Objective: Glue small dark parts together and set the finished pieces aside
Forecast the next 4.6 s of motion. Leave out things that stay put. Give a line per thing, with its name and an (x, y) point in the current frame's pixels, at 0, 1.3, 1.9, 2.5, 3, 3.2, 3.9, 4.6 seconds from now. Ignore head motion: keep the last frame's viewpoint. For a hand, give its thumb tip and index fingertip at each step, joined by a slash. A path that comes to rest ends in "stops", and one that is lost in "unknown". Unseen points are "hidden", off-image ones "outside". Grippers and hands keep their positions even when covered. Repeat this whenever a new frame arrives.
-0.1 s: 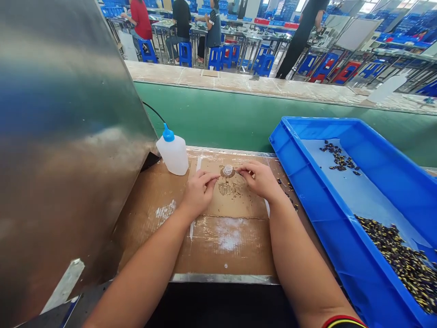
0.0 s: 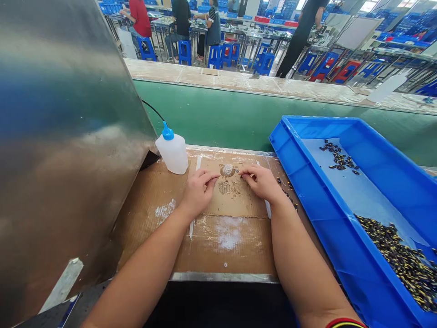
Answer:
small black and yellow part: (242, 176) (233, 162) (230, 163) (230, 163) (230, 163) (231, 161) (239, 163) (232, 180)
left hand: (215, 178)/(221, 176) (220, 184)/(225, 182) (219, 185)/(225, 182) (219, 185)/(225, 182) (219, 184)/(225, 182) (219, 184)/(225, 182) (216, 173)/(211, 175) (218, 174)/(214, 174)
right hand: (244, 174)/(238, 175) (235, 162)/(232, 160) (233, 162)/(229, 161) (233, 163)/(228, 161) (233, 162)/(229, 161) (235, 161)/(231, 160) (243, 160)/(240, 161) (239, 179)/(235, 178)

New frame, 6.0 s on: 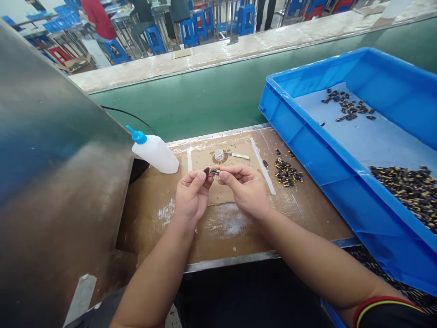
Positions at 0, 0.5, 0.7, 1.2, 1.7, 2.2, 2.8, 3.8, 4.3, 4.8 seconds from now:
left hand: (205, 173)/(205, 175) (208, 174)/(206, 174) (209, 174)/(207, 174) (211, 175)/(208, 174) (211, 175)/(209, 173) (212, 175)/(208, 174) (212, 174)/(209, 173) (212, 174)/(210, 170) (215, 177)/(213, 173) (215, 177)/(214, 171)

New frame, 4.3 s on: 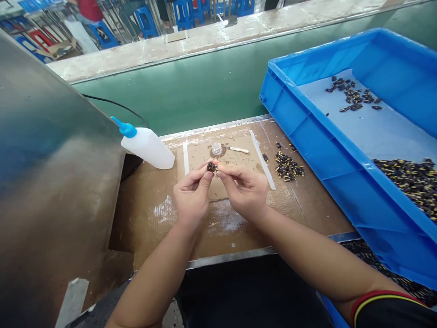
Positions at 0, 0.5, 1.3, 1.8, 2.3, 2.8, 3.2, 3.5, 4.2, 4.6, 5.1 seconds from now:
left hand: (212, 174)/(210, 169) (212, 174)/(211, 166) (208, 173)/(210, 173) (210, 171)/(209, 169) (206, 172)/(207, 172) (208, 171)/(208, 169) (208, 173)/(209, 170) (207, 172)/(208, 170) (206, 171)/(207, 171) (204, 168)/(204, 170) (209, 171)/(208, 167)
right hand: (221, 176)/(217, 170) (222, 175)/(214, 174) (218, 170)/(217, 165) (218, 170)/(216, 166) (217, 168)/(218, 166) (219, 168)/(218, 165) (217, 173)/(212, 168) (217, 172)/(213, 170) (215, 169)/(213, 169) (219, 165)/(217, 166) (223, 162)/(219, 166)

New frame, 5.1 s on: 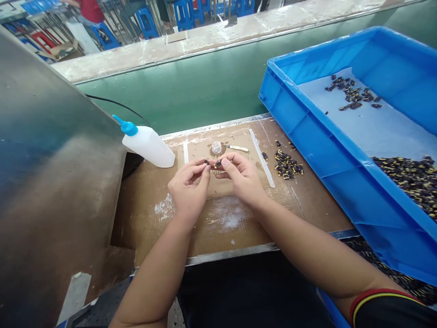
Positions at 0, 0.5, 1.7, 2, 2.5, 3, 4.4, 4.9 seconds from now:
small dark plastic shell: (207, 162) (213, 166) (199, 163) (195, 163) (196, 161) hidden hidden hidden
small black and yellow part: (218, 162) (221, 160) (250, 157) stops
small black and yellow part: (265, 156) (265, 156) (264, 154) (256, 140) (236, 162) (235, 165) (236, 163) (213, 141)
left hand: (209, 168)/(208, 165) (211, 173)/(215, 169) (198, 165)/(195, 167) (194, 166)/(193, 166) (195, 162)/(195, 156) (213, 170)/(217, 168) (212, 170)/(215, 168) (215, 173)/(218, 172)
right hand: (222, 158)/(219, 163) (222, 156)/(223, 161) (266, 156)/(263, 155) (259, 143)/(257, 141) (242, 160)/(237, 163) (239, 164)/(233, 166) (238, 161)/(235, 161) (219, 136)/(215, 138)

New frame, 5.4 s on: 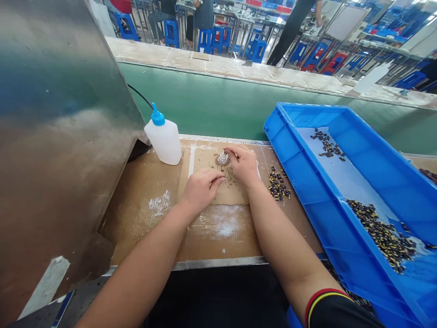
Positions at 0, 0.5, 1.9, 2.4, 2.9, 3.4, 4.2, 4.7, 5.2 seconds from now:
small black and yellow part: (226, 151) (226, 152) (228, 174) (228, 173) (228, 173) (229, 173) (233, 172) (229, 175) (232, 173)
left hand: (222, 179)/(225, 179) (222, 179)/(225, 179) (218, 167)/(215, 171) (220, 169)/(215, 174) (222, 170)/(217, 175) (226, 172)/(219, 176) (223, 177)/(227, 171) (221, 178)/(224, 175) (224, 180)/(228, 172)
right hand: (228, 150)/(222, 150) (229, 150)/(223, 150) (231, 180)/(232, 177) (231, 180)/(234, 175) (232, 179)/(234, 174) (234, 177)/(234, 174) (232, 183)/(241, 175) (228, 187)/(237, 180) (231, 184)/(240, 175)

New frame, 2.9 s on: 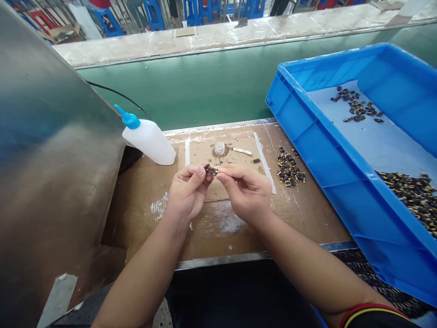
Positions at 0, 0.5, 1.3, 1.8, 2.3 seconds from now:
left hand: (205, 169)/(204, 175) (210, 171)/(207, 176) (212, 175)/(214, 169) (209, 177)/(211, 174) (213, 178)/(214, 171)
right hand: (220, 177)/(220, 172) (223, 175)/(220, 171) (222, 181)/(222, 176) (217, 187)/(217, 183) (221, 182)/(220, 177)

